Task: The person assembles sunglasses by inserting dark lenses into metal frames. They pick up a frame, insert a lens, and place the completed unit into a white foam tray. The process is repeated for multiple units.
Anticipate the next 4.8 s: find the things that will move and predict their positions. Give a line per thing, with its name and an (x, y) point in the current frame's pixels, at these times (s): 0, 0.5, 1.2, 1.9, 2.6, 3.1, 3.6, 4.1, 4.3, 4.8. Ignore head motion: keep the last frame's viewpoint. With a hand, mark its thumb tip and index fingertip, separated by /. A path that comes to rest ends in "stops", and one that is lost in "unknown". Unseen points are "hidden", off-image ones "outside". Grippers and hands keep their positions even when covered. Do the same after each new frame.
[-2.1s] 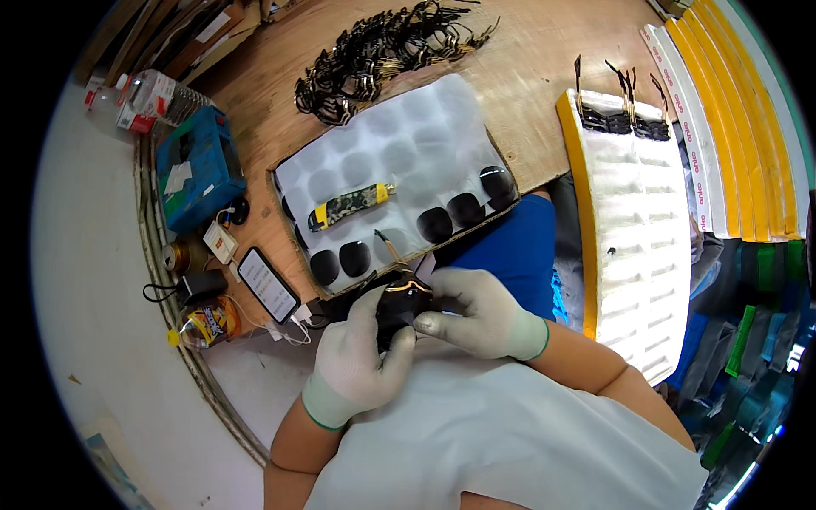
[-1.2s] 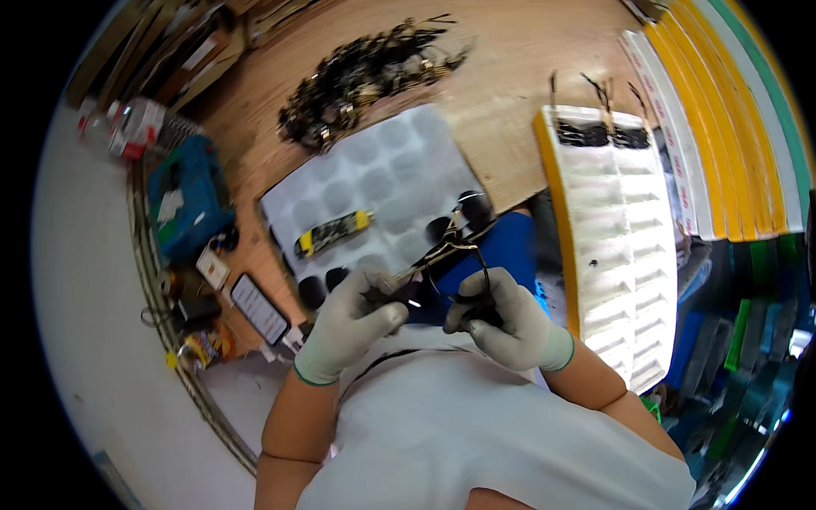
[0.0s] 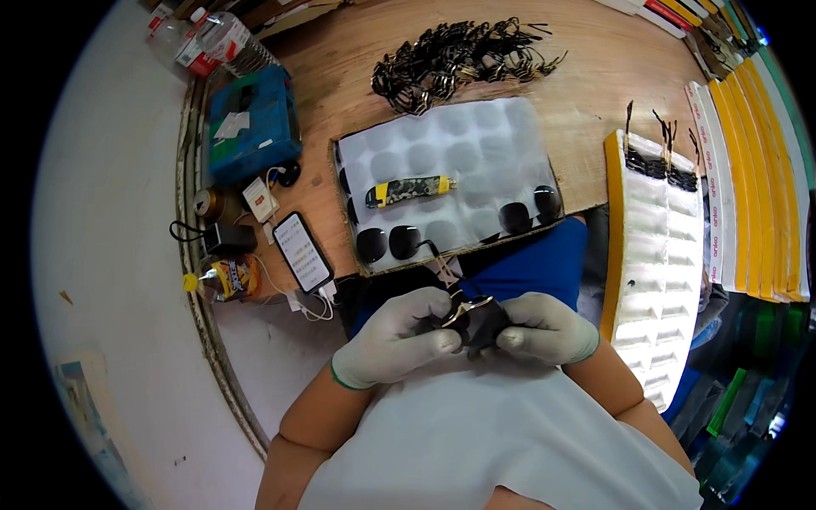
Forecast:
black and gold sunglasses: (469, 316) (477, 298) (481, 292) (502, 289) (483, 283) (452, 281) (496, 269) (496, 260) (495, 260) (446, 289)
dark lens: (481, 324) (478, 308) (483, 299) (498, 290) (475, 274) (440, 275) (458, 264) (482, 257) (482, 249) (405, 277)
left hand: (452, 335)/(462, 318) (454, 317)/(467, 311) (466, 320)/(461, 305) (466, 310)/(463, 291) (458, 301)/(460, 282) (413, 290)/(415, 267) (425, 280)/(430, 262) (451, 277)/(446, 260) (450, 271)/(451, 253) (391, 281)/(415, 257)
right hand: (498, 334)/(480, 343) (497, 320)/(486, 325) (483, 326)/(486, 314) (604, 271)/(625, 253) (515, 333)/(506, 270) (580, 264)/(581, 264) (572, 290)/(565, 290) (568, 271)/(565, 272) (558, 270)/(560, 246) (498, 300)/(485, 304)

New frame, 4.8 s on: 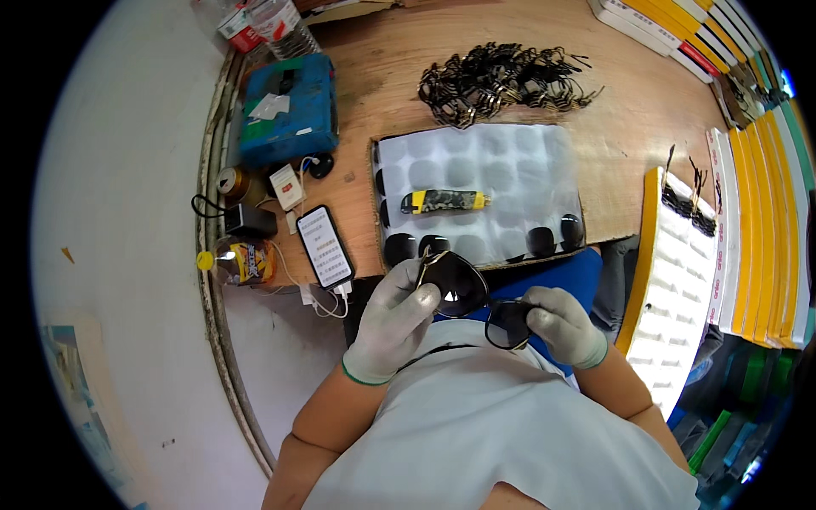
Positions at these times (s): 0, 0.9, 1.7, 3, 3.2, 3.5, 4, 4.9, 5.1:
black and gold sunglasses: (478, 302) (563, 267) (496, 299) (608, 188) stops
black and gold sunglasses: hidden hidden hidden (371, 82) (351, 62) (396, 245) (496, 287) (480, 311) (480, 305)
dark lens: (454, 286) (571, 234) (512, 296) hidden hidden hidden hidden hidden hidden
dark lens: (433, 246) (433, 246) (433, 246) (429, 252) (432, 254) (485, 292) (496, 295) (482, 315) (480, 309)
left hand: (436, 288)/(458, 268) outside/(553, 495) (494, 292)/(474, 273) (373, 64)/(372, 73) (363, 76)/(367, 74) (400, 283)/(403, 260) (478, 317)/(487, 306) (461, 337)/(460, 332) (467, 330)/(459, 331)
right hand: (529, 317)/(513, 320) (589, 268)/(567, 220) (538, 314)/(510, 286) (438, 270)/(444, 247) (444, 268)/(450, 249) (495, 307)/(489, 290) (525, 298)/(516, 275) (508, 315)/(483, 320) (504, 307)/(487, 317)

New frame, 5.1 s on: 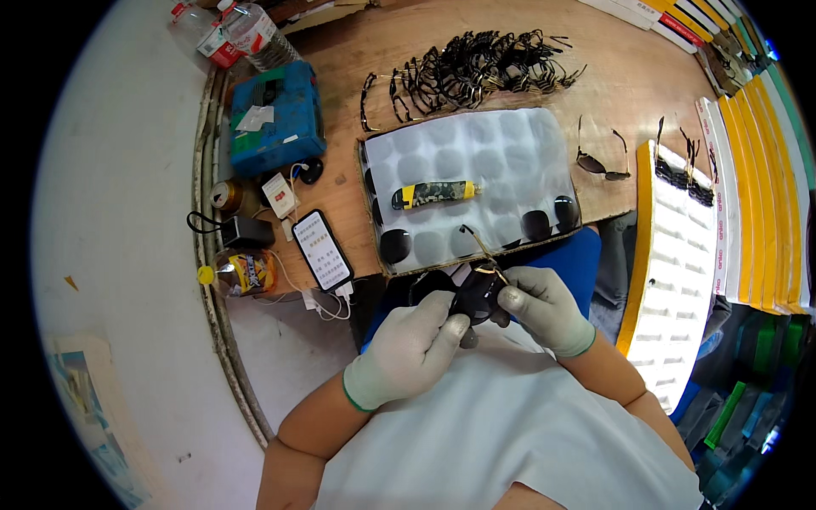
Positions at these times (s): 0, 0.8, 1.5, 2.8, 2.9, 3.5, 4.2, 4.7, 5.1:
black and gold sunglasses: (477, 293) (474, 288) (622, 269) (537, 274) (532, 281) (492, 303) (512, 282) (502, 294) (503, 276)
dark lens: (476, 297) (467, 291) (632, 285) (548, 309) (545, 315) hidden hidden hidden hidden
dark lens: (565, 210) (565, 210) (564, 214) (512, 268) (509, 274) (494, 312) (518, 286) (508, 298) (507, 281)
left hand: (465, 319)/(457, 321) (467, 318)/(459, 276) (557, 221)/(553, 200) (484, 293)/(516, 281) (481, 298)/(513, 284) (462, 312)/(477, 301) (492, 287)/(501, 287) (486, 312)/(485, 304) (491, 308)/(487, 287)
right hand: (501, 293)/(486, 305) (479, 315)/(475, 311) (623, 300)/(623, 297) (552, 297)/(514, 256) (545, 298)/(503, 262) (513, 327)/(478, 323) (540, 298)/(515, 301) (515, 323)/(502, 316) (511, 308)/(504, 297)

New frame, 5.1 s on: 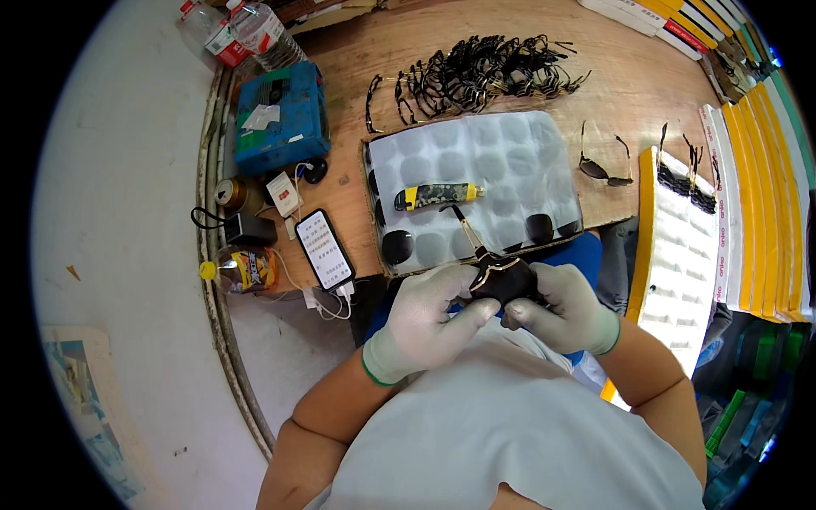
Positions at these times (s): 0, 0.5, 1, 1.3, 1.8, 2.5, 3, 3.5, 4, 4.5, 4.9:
black and gold sunglasses: (501, 278) (526, 262) (589, 178) (602, 170) stops
black and gold sunglasses: (374, 103) (374, 103) (374, 103) (365, 102) (357, 77) (436, 253) (483, 283) (483, 289) (495, 296) (504, 280) (553, 292)
dark lens: (506, 283) (524, 272) hidden hidden hidden hidden hidden hidden hidden hidden hidden
dark lens: (396, 246) (396, 246) (396, 246) (396, 246) (391, 247) (489, 274) (481, 289) (482, 292) (491, 298) (505, 282) (578, 302)
left hand: (489, 310)/(486, 289) (506, 280)/(506, 254) (485, 232)/(486, 221) (376, 113)/(362, 109) (358, 89)/(348, 84) (437, 294)/(439, 280) (471, 316)/(478, 294) (471, 317)/(467, 308) (480, 328)/(478, 273) (496, 310)/(489, 269) (532, 204)/(523, 194)
right hand: (509, 311)/(503, 299) (520, 287)/(503, 256) (600, 192)/(595, 184) (604, 186)/(601, 167) (403, 267)/(404, 247) (507, 288)/(504, 256) (509, 280)/(492, 270) (507, 290)/(501, 305) (504, 319)/(502, 308) (512, 304)/(523, 260) (576, 320)/(581, 313)

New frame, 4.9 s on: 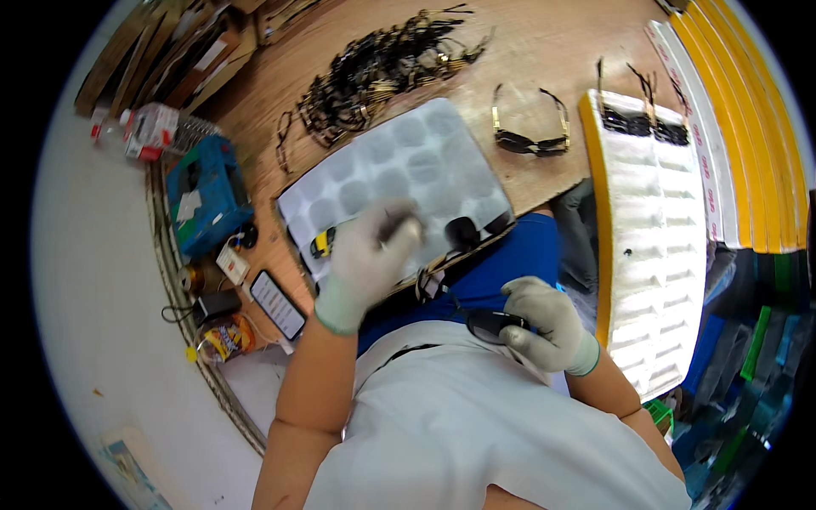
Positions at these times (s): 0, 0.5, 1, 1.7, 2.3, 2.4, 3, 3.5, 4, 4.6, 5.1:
black and gold sunglasses: (474, 312) (537, 265) (380, 343) (379, 345) (371, 370) (360, 359) (355, 380) (345, 385) (341, 379) (332, 384) (344, 369)
dark lens: (495, 326) (541, 280) hidden hidden hidden hidden hidden hidden hidden hidden hidden
dark lens: (462, 233) (467, 241) (406, 327) (414, 328) (413, 349) (400, 338) (395, 360) (380, 368) (383, 362) (379, 364) (386, 350)
left hand: (419, 229)/(416, 215) (463, 252)/(450, 237) (382, 331)/(389, 307) (388, 329)/(407, 319) (384, 367)/(399, 349) (373, 350)/(399, 336) (371, 358)/(400, 344) (388, 384)/(384, 371) (367, 384)/(374, 372) (360, 389)/(378, 375) (381, 372)/(377, 356)
right hand: (505, 339)/(512, 329) (536, 295)/(550, 242) (431, 355)/(420, 335) (431, 342)/(420, 339) (430, 359)/(424, 356) (420, 351)/(415, 346) (412, 369)/(415, 367) (394, 379)/(393, 359) (408, 374)/(402, 363) (399, 368)/(398, 372) (397, 371)/(404, 361)

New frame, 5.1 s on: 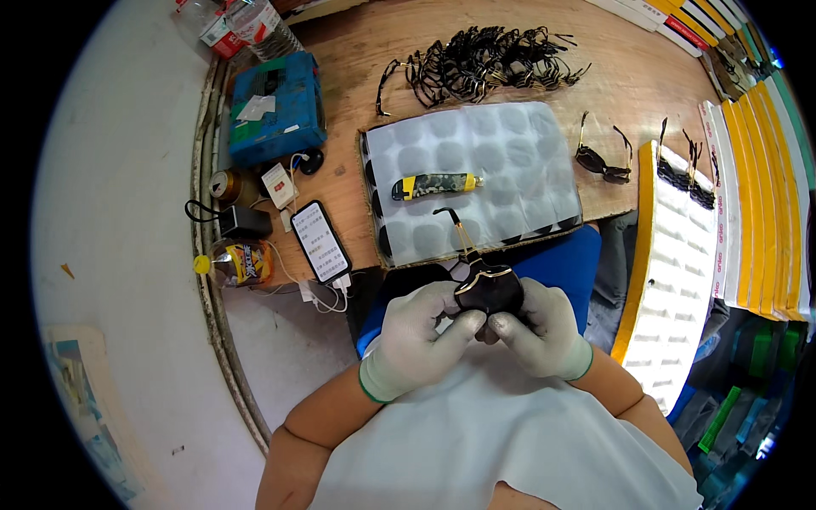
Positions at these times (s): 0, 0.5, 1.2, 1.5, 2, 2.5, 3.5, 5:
black and gold sunglasses: (602, 170) (602, 170) (602, 170) (603, 159) (640, 175) (680, 203) (680, 191) (701, 192)
black and gold sunglasses: (603, 163) (603, 163) (603, 163) (605, 155) (642, 170) (682, 200) (681, 188) (703, 188)
black and gold sunglasses: (487, 288) (512, 303) (578, 162) (579, 161) (599, 175) (654, 202) (660, 193) (668, 203)
dark lens: (491, 293) (518, 311) hidden hidden hidden hidden hidden hidden
left hand: (477, 318)/(475, 300) (491, 329)/(484, 311) (511, 295)/(505, 270) (520, 286)/(516, 265) (509, 288)/(506, 269) (534, 288)/(528, 271) (518, 283)/(512, 268) (518, 285)/(515, 268)
right hand: (493, 319)/(495, 312) (516, 339)/(508, 302) (590, 180)/(590, 173) (590, 180)/(588, 166) (610, 186)/(608, 176) (653, 209)/(658, 199) (646, 187)/(690, 188) (671, 219)/(675, 199)

